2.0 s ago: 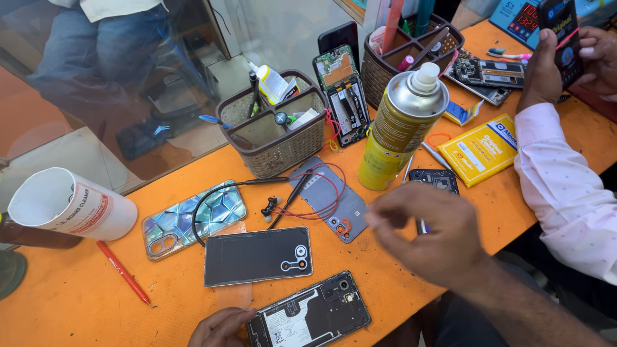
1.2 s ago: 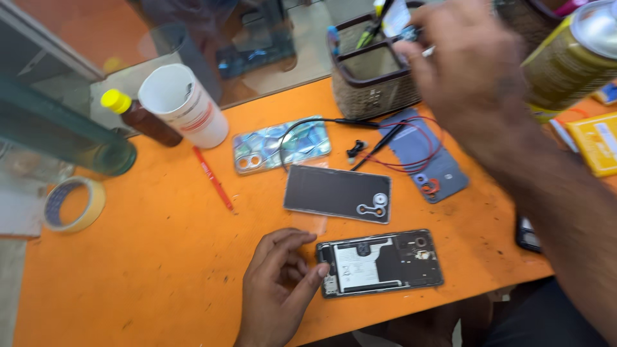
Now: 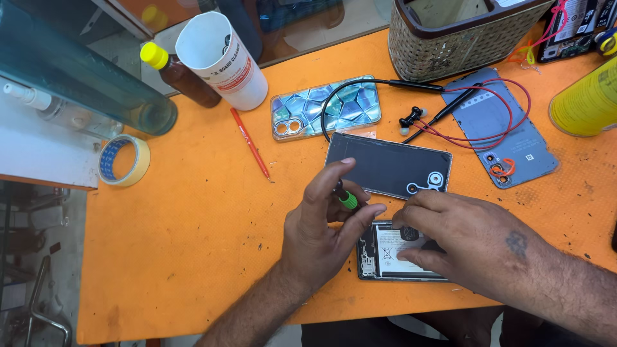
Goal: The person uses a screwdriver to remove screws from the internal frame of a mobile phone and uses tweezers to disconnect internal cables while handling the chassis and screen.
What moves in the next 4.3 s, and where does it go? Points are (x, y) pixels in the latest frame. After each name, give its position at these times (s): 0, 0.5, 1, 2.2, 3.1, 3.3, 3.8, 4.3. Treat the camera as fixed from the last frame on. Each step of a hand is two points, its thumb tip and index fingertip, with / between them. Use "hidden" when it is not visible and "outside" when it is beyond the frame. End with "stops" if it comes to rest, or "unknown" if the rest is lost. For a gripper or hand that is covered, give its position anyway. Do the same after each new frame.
green and black screwdriver: (344, 197) (366, 213) hidden (437, 14) outside stops
left hand: (378, 213)/(349, 162) (383, 222)/(377, 180) (380, 231)/(390, 193) (473, 21)/outside (421, 96)/(427, 59) (389, 100)/(392, 68) (367, 89)/(365, 60) (378, 85)/(372, 38)
right hand: (410, 263)/(402, 225) (409, 262)/(403, 220) (407, 261)/(404, 224) (406, 264)/(404, 236) outside outside outside unknown

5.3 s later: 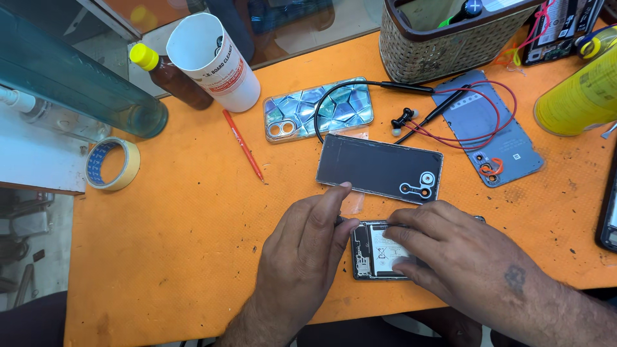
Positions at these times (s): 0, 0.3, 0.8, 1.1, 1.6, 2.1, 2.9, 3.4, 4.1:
black phone back panel: (380, 169) (380, 169) (380, 169) (380, 169) (389, 156) (377, 149) (366, 154) (387, 179) (385, 175)
clear plastic film: (351, 201) (351, 201) (351, 201) (351, 201) (351, 201) (342, 178) (273, 142) stops
left hand: (357, 226)/(344, 186) (357, 222)/(347, 180) (361, 233)/(360, 193) (360, 235)/(351, 202) (361, 243)/(348, 209) (386, 274)/(360, 240) (384, 284)/(356, 248) (344, 240)/(356, 210) (359, 227)/(369, 191)
right hand: (400, 274)/(396, 238) (399, 274)/(396, 238) (401, 277)/(396, 239) (402, 252)/(401, 220) (408, 190)/(401, 128) (395, 179)/(373, 133) (394, 199)/(369, 144) (401, 215)/(381, 171) (406, 208)/(402, 185)

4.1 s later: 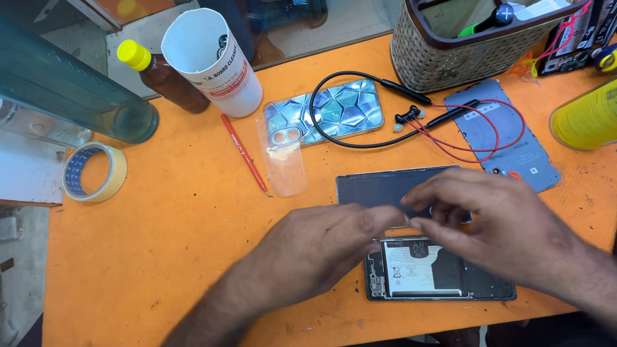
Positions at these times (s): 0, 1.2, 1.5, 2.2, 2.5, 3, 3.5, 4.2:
dark gray precision screwdriver: hidden (365, 239) (364, 237) (363, 232) (362, 227) (371, 237) hidden hidden
left hand: (375, 254)/(390, 217) (369, 255)/(388, 216) (371, 256)/(382, 208) (382, 253)/(366, 203) (383, 244)/(368, 194) (388, 251)/(391, 195) (386, 255)/(406, 220) (399, 255)/(414, 223)
right hand: (417, 228)/(412, 203) (385, 259)/(390, 238) (386, 261)/(386, 237) (378, 255)/(375, 230) (389, 233)/(387, 212) (395, 215)/(396, 201) (397, 255)/(404, 237) (401, 253)/(407, 236)

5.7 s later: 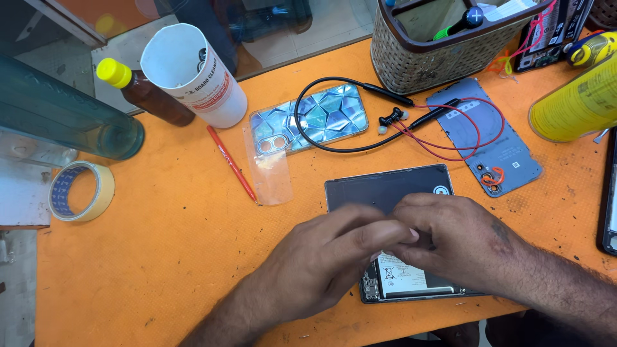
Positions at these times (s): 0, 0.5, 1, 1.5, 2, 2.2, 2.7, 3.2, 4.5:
dark gray precision screwdriver: hidden hidden hidden hidden (367, 239) (359, 236) (371, 259) (370, 260) (368, 252)
left hand: (384, 256)/(399, 220) (377, 257)/(387, 215) (378, 254)/(390, 214) (377, 256)/(385, 214) (378, 254)/(377, 207) (378, 255)/(363, 209) (392, 274)/(385, 221) (392, 274)/(389, 228) (383, 275)/(396, 234)
right hand: (393, 254)/(411, 236) (392, 256)/(403, 238) (391, 255)/(400, 240) (391, 260)/(397, 239) (388, 261)/(391, 237) (381, 260)/(380, 237) (392, 223)/(385, 199) (390, 226)/(384, 202) (405, 273)/(407, 254)

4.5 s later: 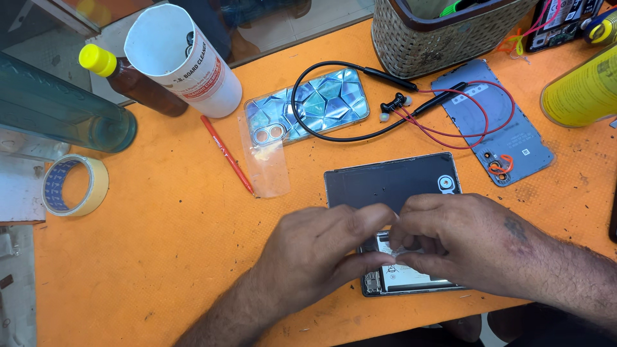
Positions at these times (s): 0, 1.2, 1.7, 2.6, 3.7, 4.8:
dark gray precision screwdriver: (368, 244) hidden hidden (348, 227) hidden (369, 248)
left hand: (384, 267)/(399, 226) (382, 273)/(396, 238) (376, 273)/(396, 231) (372, 246)/(353, 189) (366, 286)/(404, 271) (376, 274)/(385, 237)
right hand: (407, 264)/(410, 244) (399, 269)/(408, 243) (402, 268)/(407, 244) (387, 255)/(387, 237) (402, 242)/(398, 228) (402, 268)/(400, 254)

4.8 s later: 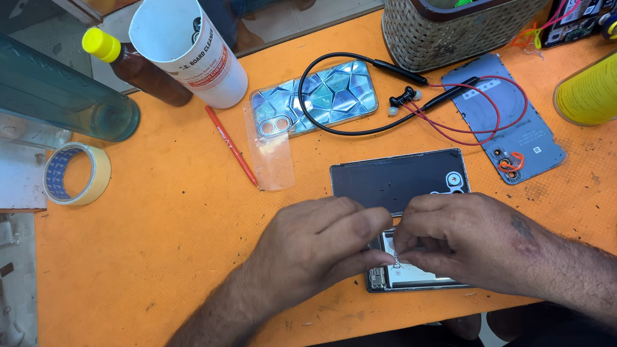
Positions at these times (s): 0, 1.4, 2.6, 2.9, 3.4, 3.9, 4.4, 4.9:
dark gray precision screwdriver: (376, 243) (366, 249) (363, 252) (365, 255) hidden hidden hidden hidden
left hand: (382, 269)/(393, 232) (374, 268)/(383, 231) (389, 274)/(373, 231) (388, 280)/(376, 234) (365, 321)/(393, 302) (377, 291)/(394, 271) (376, 289)/(402, 262) (378, 291)/(400, 269)
right hand: (407, 264)/(405, 250) (406, 266)/(405, 252) (404, 201)/(403, 183) (404, 211)/(403, 193) (403, 262)/(395, 245) (419, 221)/(417, 202) (431, 207)/(429, 187) (423, 217)/(418, 197)

